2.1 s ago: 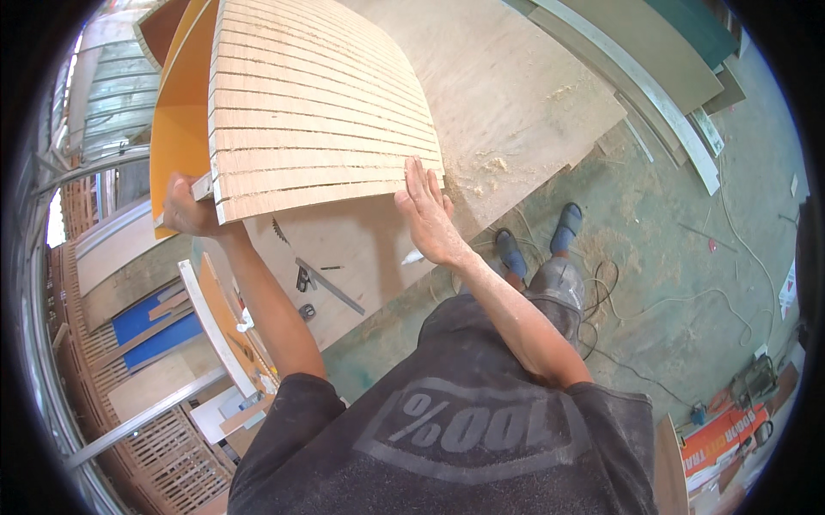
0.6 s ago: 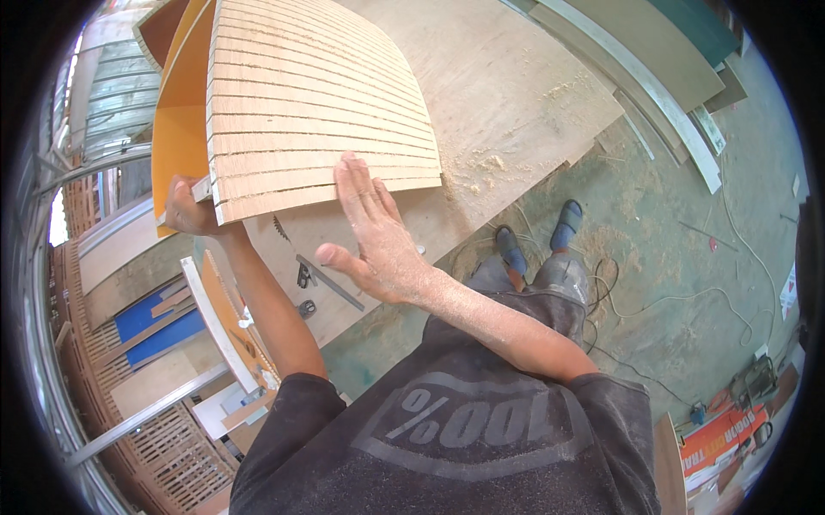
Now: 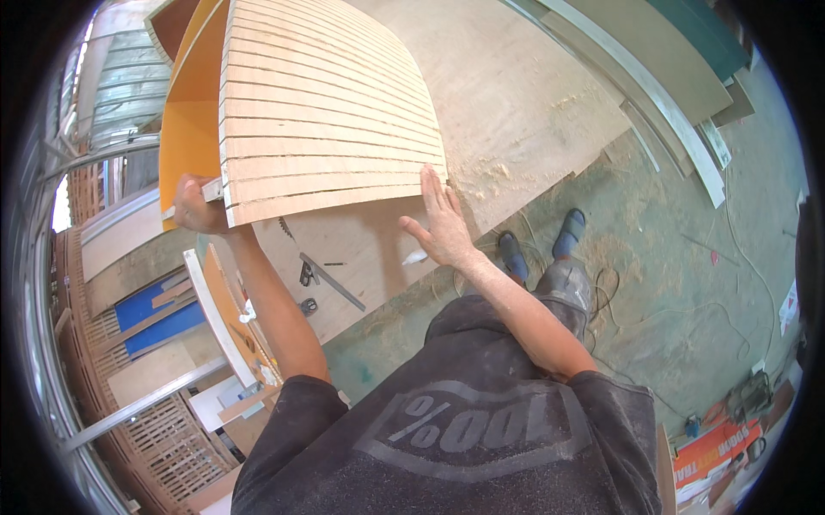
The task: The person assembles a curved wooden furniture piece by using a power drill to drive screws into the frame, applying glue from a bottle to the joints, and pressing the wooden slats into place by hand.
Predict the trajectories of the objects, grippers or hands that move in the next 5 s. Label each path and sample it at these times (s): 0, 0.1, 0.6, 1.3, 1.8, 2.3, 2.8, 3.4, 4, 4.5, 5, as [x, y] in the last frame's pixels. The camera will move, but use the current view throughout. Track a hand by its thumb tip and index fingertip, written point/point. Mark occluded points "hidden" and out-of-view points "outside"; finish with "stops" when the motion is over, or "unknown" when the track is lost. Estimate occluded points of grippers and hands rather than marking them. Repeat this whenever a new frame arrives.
left hand: [211, 162]/[212, 195] [215, 159]/[211, 195] [189, 182]/[219, 189] [194, 191]/[216, 190] [198, 184]/[214, 192] [199, 182]/[210, 195] [197, 175]/[206, 191] [198, 175]/[208, 190] [197, 174]/[208, 189] [198, 177]/[207, 189] [208, 170]/[209, 193]
right hand: [399, 220]/[425, 170] [410, 214]/[435, 168] [458, 204]/[456, 145] [460, 203]/[450, 190] [515, 186]/[502, 176] [448, 162]/[443, 158] [340, 216]/[360, 166] [333, 218]/[365, 160] [332, 218]/[360, 161] [374, 222]/[397, 171] [440, 197]/[451, 162]

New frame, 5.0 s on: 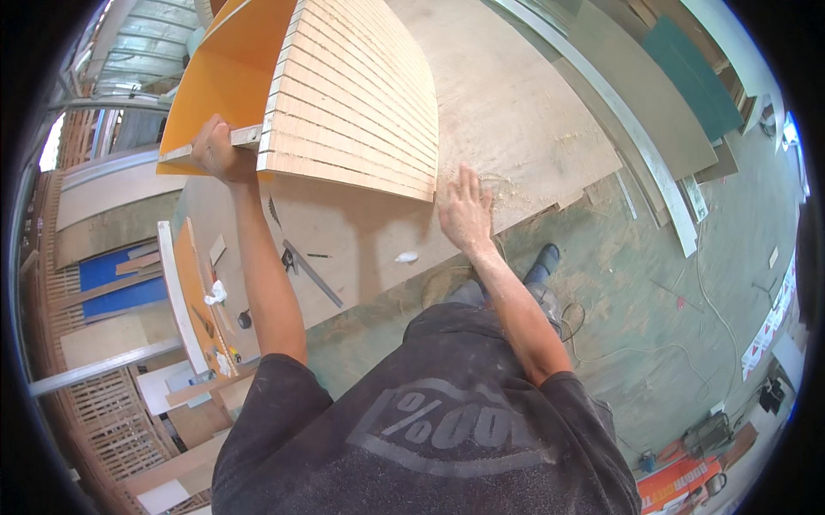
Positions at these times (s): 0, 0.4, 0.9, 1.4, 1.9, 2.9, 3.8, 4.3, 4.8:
small white glue bottle: [406, 257] [406, 257] [406, 257] [406, 257] [419, 260] [474, 72] [247, 63] [250, 74] [256, 74]
left hand: [239, 117]/[231, 141] [225, 122]/[235, 140] [225, 128]/[237, 141] [230, 128]/[237, 142] [250, 149]/[232, 125] [300, 96]/[289, 116] [431, 283]/[439, 281] [491, 314]/[497, 319] [517, 311]/[517, 316]
right hand: [439, 205]/[455, 174] [440, 201]/[441, 167] [445, 192]/[442, 190] [472, 195]/[475, 190] [419, 265]/[399, 235] [493, 100]/[470, 73] [286, 50]/[268, 52] [278, 62]/[267, 70] [283, 61]/[272, 71]

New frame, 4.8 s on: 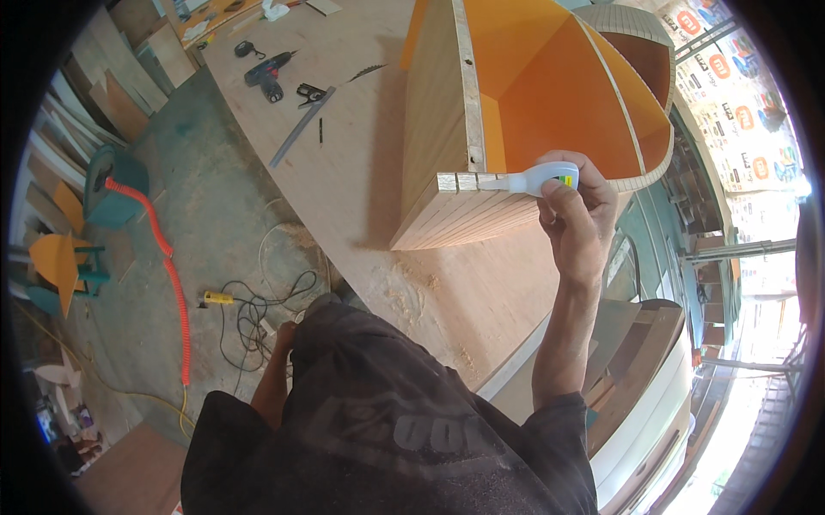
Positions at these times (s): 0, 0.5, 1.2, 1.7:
small white glue bottle: [544, 179] [541, 175] [554, 194] [517, 255]
right hand: [547, 182]/[539, 164] [544, 176]/[535, 159] [554, 195]/[552, 174] [503, 260]/[527, 248]

